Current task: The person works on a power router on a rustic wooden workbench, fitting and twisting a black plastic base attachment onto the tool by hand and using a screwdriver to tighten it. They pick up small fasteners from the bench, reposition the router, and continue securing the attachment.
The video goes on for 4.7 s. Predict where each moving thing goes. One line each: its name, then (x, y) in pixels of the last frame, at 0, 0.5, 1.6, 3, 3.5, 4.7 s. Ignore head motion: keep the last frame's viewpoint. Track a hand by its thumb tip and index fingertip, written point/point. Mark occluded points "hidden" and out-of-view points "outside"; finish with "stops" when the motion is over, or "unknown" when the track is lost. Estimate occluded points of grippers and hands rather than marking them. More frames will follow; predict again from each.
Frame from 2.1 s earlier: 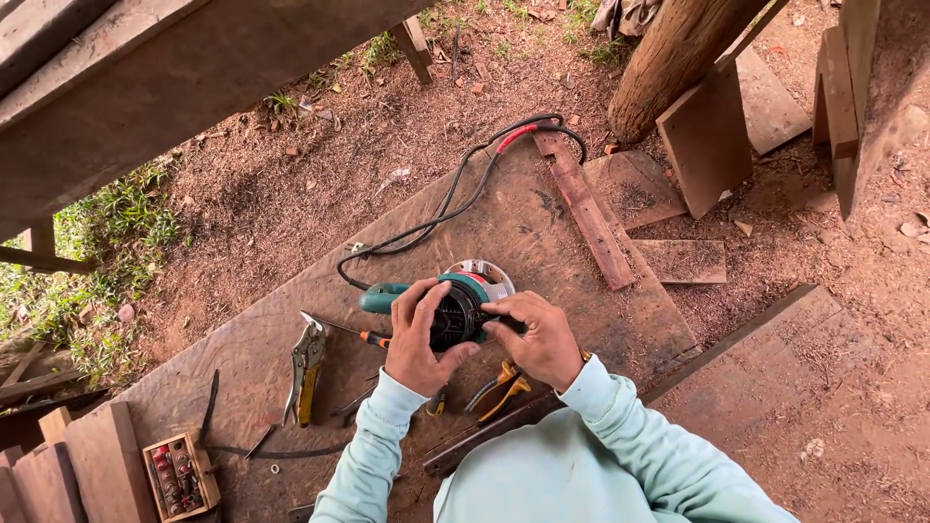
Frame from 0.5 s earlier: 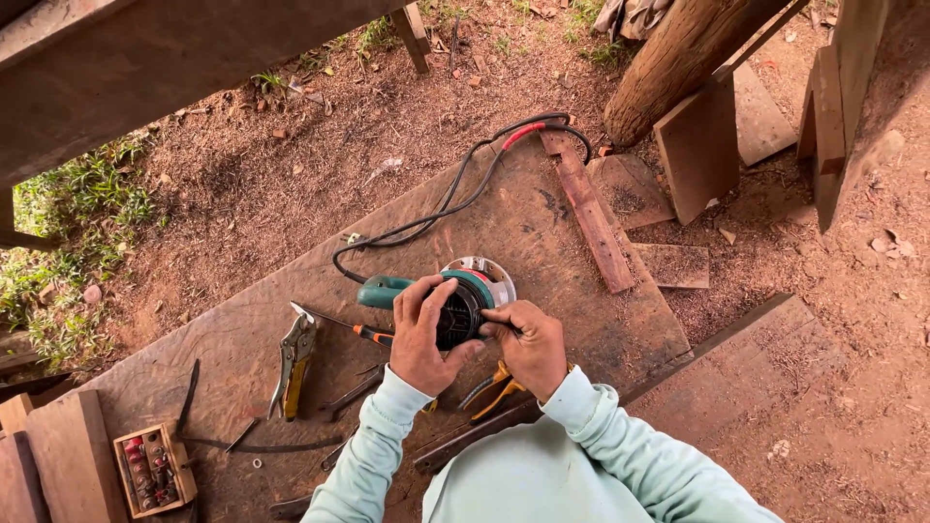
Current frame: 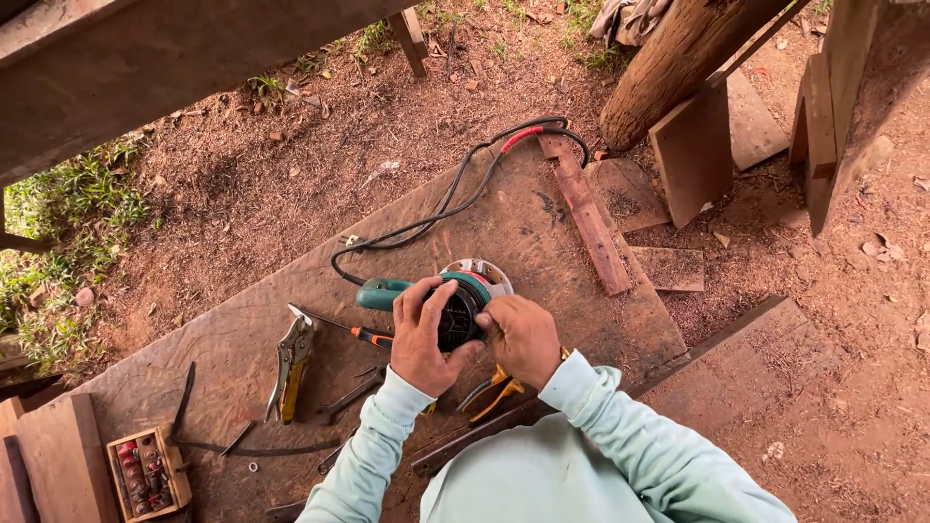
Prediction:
stubby yellow and black screwdriver: hidden hidden (440, 389) (530, 326) stops
left hand: (476, 344)/(449, 282) (474, 346)/(450, 283) (452, 402)/(427, 385) (516, 337)/(522, 321) (515, 334)/(524, 323) (523, 330)/(523, 318)
right hand: (477, 320)/(492, 321) (489, 331)/(493, 315) (489, 342)/(499, 321) (545, 346)/(548, 323) (542, 345)/(548, 319) (552, 323)/(546, 328)

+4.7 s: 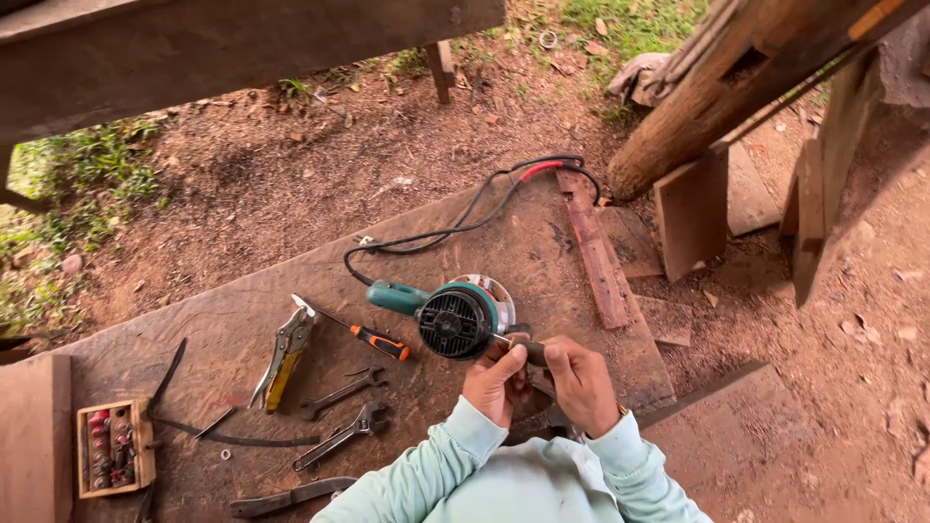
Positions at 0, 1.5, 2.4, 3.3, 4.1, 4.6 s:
stubby yellow and black screwdriver: (529, 350) (538, 348) (535, 344) (537, 342) (400, 395) (387, 435)
long black rubber strip: (201, 433) (201, 433) (201, 433) (201, 433) (201, 433) (139, 467)
left hand: (519, 353)/(519, 342) (525, 350)/(530, 342) (522, 348)/(523, 345) (523, 348)/(522, 350) (387, 417)/(369, 416) (293, 443)/(282, 443)
right hand: (550, 350)/(542, 354) (548, 352)/(547, 360) (551, 342)/(540, 351) (539, 356)/(545, 345) (515, 367)/(519, 357) (481, 426)/(482, 407)

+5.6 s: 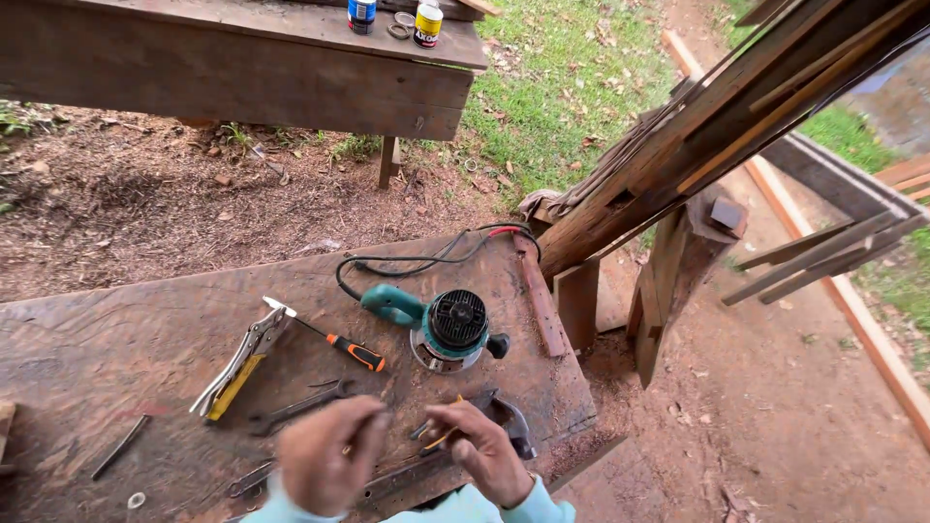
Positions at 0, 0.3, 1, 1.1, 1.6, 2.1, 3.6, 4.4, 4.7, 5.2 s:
teal and black power router: (452, 325) (452, 325) (437, 323) (439, 328) (445, 325) (450, 329) (434, 341) (435, 335) (441, 331) (449, 336)
long black rubber strip: (363, 431) (462, 386) (477, 307) (353, 342) (457, 311) (415, 281) (480, 355) (478, 358) (477, 360) (464, 373)
left hand: (384, 418)/(378, 404) (466, 397)/(459, 385) (329, 349)/(316, 351) (320, 339)/(305, 344) (321, 302)/(305, 306) (410, 234)/(406, 231) (515, 410)/(513, 405) (489, 444)/(492, 424) (468, 409)/(466, 405) (392, 471)/(390, 473)
right hand: (453, 443)/(428, 414) (479, 379)/(470, 378) (486, 309)/(484, 305) (487, 311)/(484, 307) (493, 312)/(494, 308) (502, 312)/(500, 310) (474, 304)/(479, 300) (467, 280)/(471, 281) (476, 277)/(477, 279) (481, 282)/(482, 285)

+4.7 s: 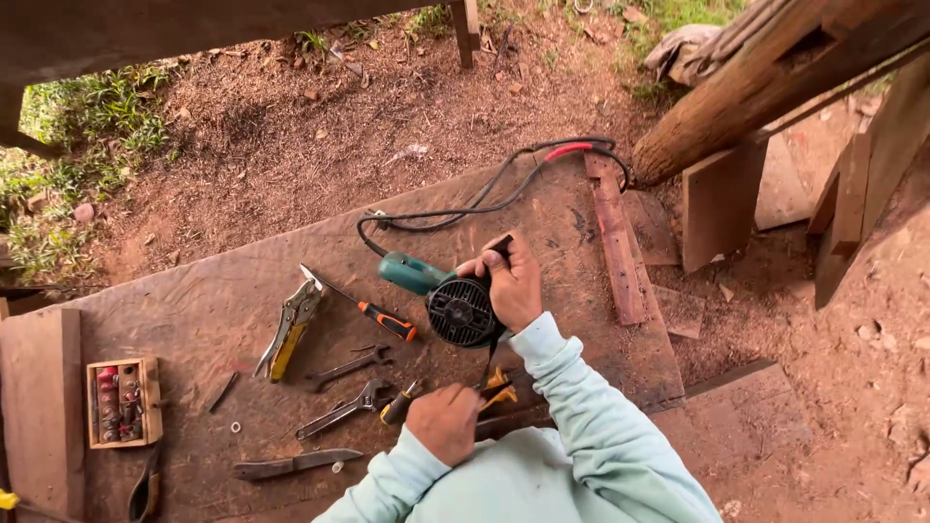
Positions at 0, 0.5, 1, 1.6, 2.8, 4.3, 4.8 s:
teal and black power router: (464, 307) (464, 312) (463, 310) (462, 311) (473, 320) (482, 320) (482, 313)
long black rubber strip: (491, 353) (479, 364) (432, 360) (430, 281) (476, 261) (501, 278) (472, 279)
left hand: (477, 411)/(472, 408) (410, 453)/(410, 454) (348, 391)/(345, 393) (425, 248)/(426, 243) (476, 308)/(463, 303) (485, 284)/(489, 272) (453, 262)/(452, 265)
right hand: (486, 253)/(487, 256) (493, 259)/(494, 263) (496, 258)/(497, 262) (491, 264)/(492, 268) (485, 296)/(486, 294) (486, 291)/(488, 282) (493, 286)/(493, 283)

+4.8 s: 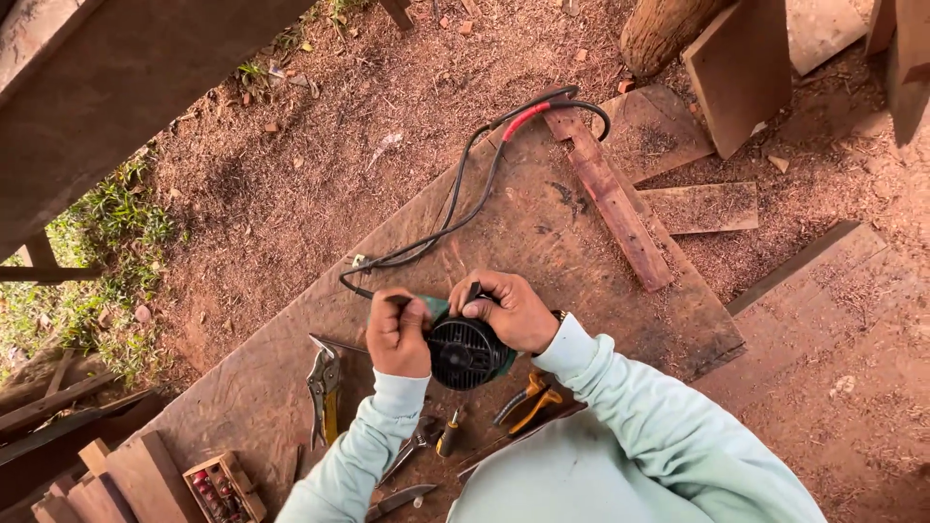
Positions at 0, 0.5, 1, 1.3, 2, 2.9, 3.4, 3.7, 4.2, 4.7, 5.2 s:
long black rubber strip: (443, 312) (490, 384) (501, 358) (510, 375) (494, 400) (496, 398) (379, 332) (406, 260) (526, 334) (530, 373) (529, 306)
left hand: (419, 301)/(419, 305) (451, 412)/(450, 411) (315, 328)/(314, 328) (518, 389)/(505, 381) (505, 385)/(494, 386) (476, 452)/(471, 450) (303, 301)/(317, 303) (381, 221)/(375, 206) (609, 352)/(589, 356) (606, 452)/(593, 454) (649, 282)/(629, 305)
right hand: (467, 312)/(466, 309) (512, 340)/(516, 334) (514, 364)/(516, 357) (517, 364)/(514, 362) (520, 383)/(456, 311) (524, 361)/(441, 322) (518, 347)/(437, 307) (517, 348)/(434, 307) (508, 358)/(426, 313) (513, 350)/(431, 318) (511, 354)/(441, 316)

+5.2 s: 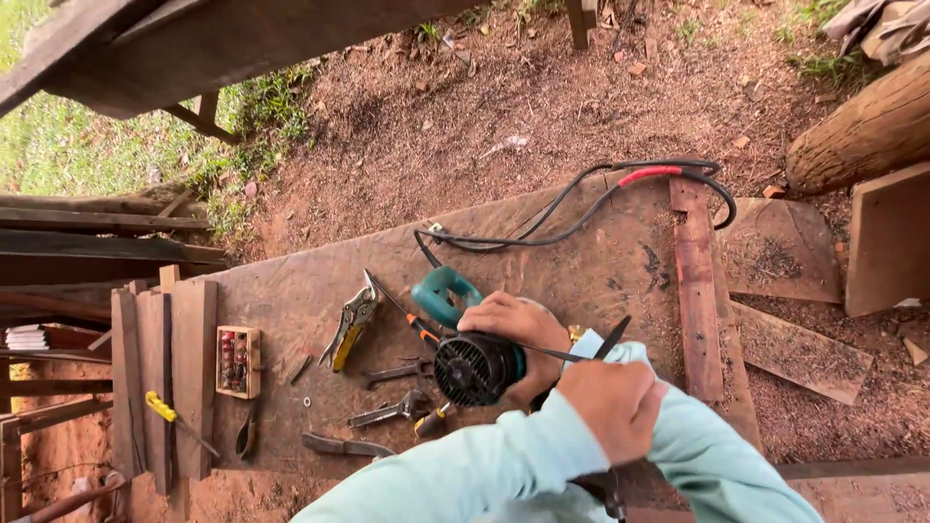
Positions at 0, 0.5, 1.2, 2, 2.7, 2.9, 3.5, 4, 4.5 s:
teal and black power router: (481, 359) (474, 343) (463, 349) (468, 345) (476, 347) (480, 345) (473, 340) (473, 338) (474, 289)
long black rubber strip: (545, 352) (518, 405) (477, 418) (481, 419) (410, 273) (446, 329) (495, 330) (415, 262) (491, 329)
left hand: (665, 396)/(634, 404) outside/(533, 514) (423, 446)/(461, 468) (448, 499)/(448, 509) (428, 335)/(436, 323) (415, 320)/(421, 311) (524, 209)/(519, 205) (384, 192)/(387, 185) (617, 386)/(610, 363)
right hand: (506, 382)/(466, 316) (500, 385)/(461, 309) (495, 391)/(449, 314) (499, 385)/(455, 310) (506, 410)/(458, 311) (503, 401)/(460, 313) (498, 394)/(463, 316) (496, 397)/(453, 310) (484, 354)/(452, 311)

